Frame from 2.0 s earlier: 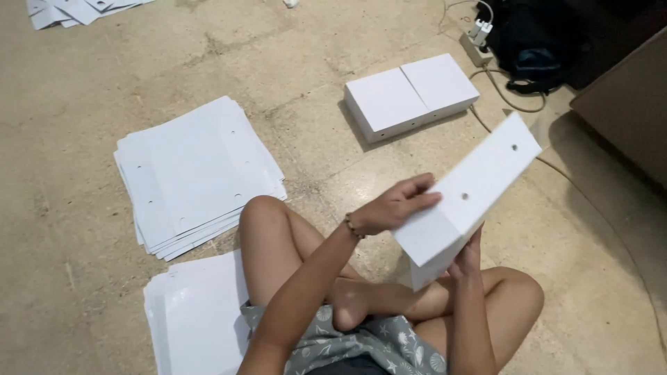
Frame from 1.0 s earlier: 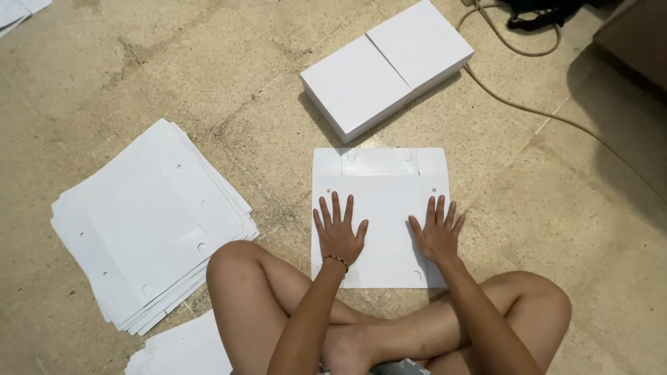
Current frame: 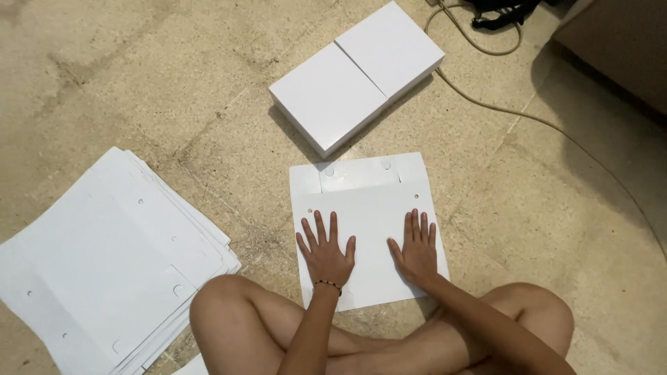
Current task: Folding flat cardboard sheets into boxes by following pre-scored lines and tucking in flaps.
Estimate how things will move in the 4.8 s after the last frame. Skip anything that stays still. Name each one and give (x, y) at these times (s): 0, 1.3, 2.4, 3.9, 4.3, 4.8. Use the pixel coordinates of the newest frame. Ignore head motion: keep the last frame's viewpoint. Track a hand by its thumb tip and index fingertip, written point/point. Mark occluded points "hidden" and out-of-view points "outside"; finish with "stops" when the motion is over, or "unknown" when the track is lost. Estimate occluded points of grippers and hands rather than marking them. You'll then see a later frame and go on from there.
left hand: (354, 238)/(334, 215) (355, 235)/(334, 212) (355, 235)/(335, 209) (345, 248)/(319, 233) (330, 189)/(303, 173) (356, 266)/(327, 246)
right hand: (389, 238)/(407, 214) (385, 204)/(401, 183) (391, 198)/(414, 177) (390, 243)/(402, 217) (389, 245)/(401, 219) (386, 248)/(399, 221)

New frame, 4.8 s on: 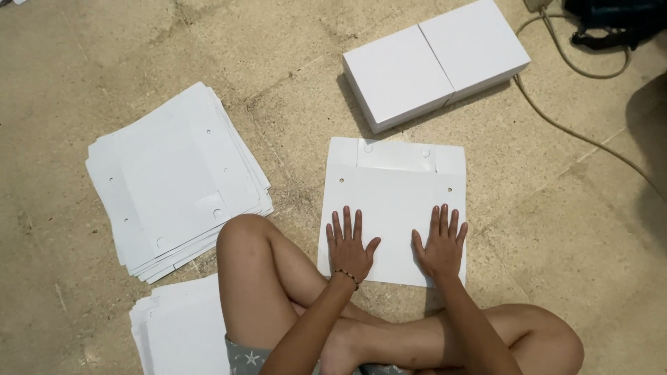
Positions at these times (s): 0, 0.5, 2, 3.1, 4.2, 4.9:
white and grey die-cut cardboard sheet: (394, 211) (396, 209) (398, 206) (399, 208) (403, 218) (417, 226)
left hand: (380, 237)/(358, 213) (373, 191)/(358, 170) (370, 210)/(357, 186) (388, 163)/(373, 144) (374, 213)/(352, 190) (359, 206)/(352, 196)
right hand: (414, 231)/(435, 210) (417, 230)/(439, 209) (441, 207)/(460, 188) (433, 214)/(454, 196) (429, 226)/(444, 207) (483, 242)/(495, 235)

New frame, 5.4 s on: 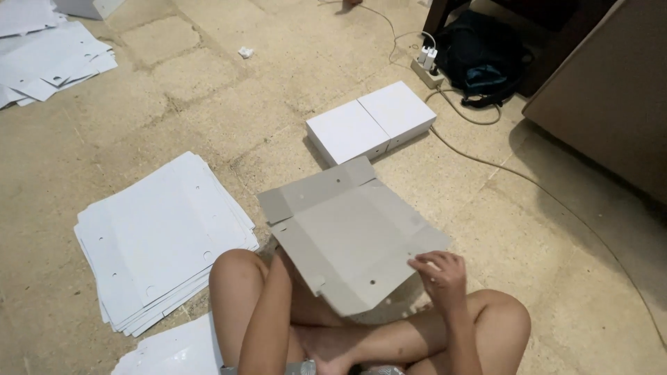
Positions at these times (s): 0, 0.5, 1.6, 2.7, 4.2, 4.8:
white and grey die-cut cardboard sheet: (352, 235) (365, 248) (375, 228) stops
left hand: (287, 217)/(287, 208) (320, 254)/(295, 236) (349, 233)/(340, 220) stops
right hand: (416, 266)/(411, 262) (404, 288)/(401, 284) (373, 259)/(381, 243) (395, 239)/(410, 227) (391, 246)/(410, 234) (392, 202)/(409, 194)

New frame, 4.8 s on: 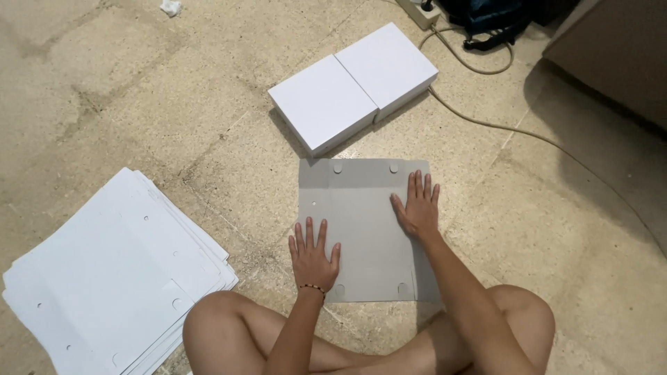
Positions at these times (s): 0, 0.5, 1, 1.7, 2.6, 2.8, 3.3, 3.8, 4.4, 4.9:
left hand: (340, 244)/(324, 222) (341, 251)/(327, 228) (338, 247)/(325, 224) (339, 251)/(326, 229) (328, 190)/(311, 174) (331, 230)/(313, 213) (333, 200)/(314, 183) (343, 243)/(321, 224) (333, 185)/(313, 170) (345, 253)/(317, 232)
right hand: (392, 193)/(412, 176) (399, 263)/(418, 239) (386, 187)/(406, 169) (392, 241)/(413, 221) (385, 212)/(407, 192) stops

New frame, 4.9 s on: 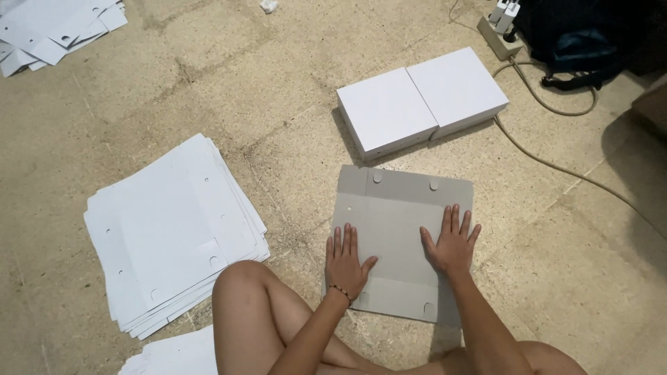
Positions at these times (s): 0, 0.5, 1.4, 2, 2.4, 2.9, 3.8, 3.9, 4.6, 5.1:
white and grey die-cut cardboard sheet: (399, 243) (402, 243) (396, 249) (401, 250) (399, 247) (398, 250) (401, 246) (400, 247) (415, 255) (425, 252)
left hand: (377, 256)/(354, 231) (380, 206)/(359, 185) (376, 252)/(361, 226) (369, 248)/(365, 224) (368, 248)/(362, 225) (384, 265)/(368, 242) (406, 278)/(394, 249) (405, 285)/(390, 254) (411, 297)/(404, 260) (411, 306)/(381, 267)
right hand: (422, 227)/(448, 210) (422, 227)/(448, 210) (420, 227)/(445, 208) (366, 232)/(375, 207) (388, 255)/(403, 233) (426, 250)/(445, 235) (424, 249)/(449, 237) (418, 250)/(441, 235) (421, 254)/(434, 231) (437, 272)/(467, 263)

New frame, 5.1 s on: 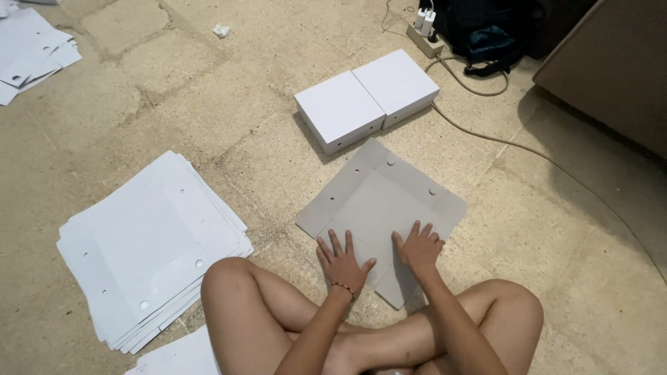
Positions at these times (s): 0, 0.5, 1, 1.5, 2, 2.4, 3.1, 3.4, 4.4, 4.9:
white and grey die-cut cardboard sheet: (381, 217) (376, 216) (377, 215) (379, 230) (382, 228) (372, 225) (365, 224) stops
left hand: (376, 258)/(347, 233) (328, 239)/(294, 225) (343, 271)/(323, 262) (321, 251)/(289, 250) (350, 274)/(352, 251) (383, 284)/(361, 257) (382, 280)/(362, 240) (383, 275)/(360, 239) (387, 271)/(361, 235) (385, 270)/(362, 237)
right hand: (395, 234)/(419, 224) (394, 249)/(401, 239) (427, 254)/(467, 261) (433, 250)/(446, 236) (398, 237)/(403, 226) (375, 246)/(382, 229) (372, 248)/(384, 229) (376, 245)/(391, 229) (385, 261)/(402, 245) (376, 205)/(393, 194)

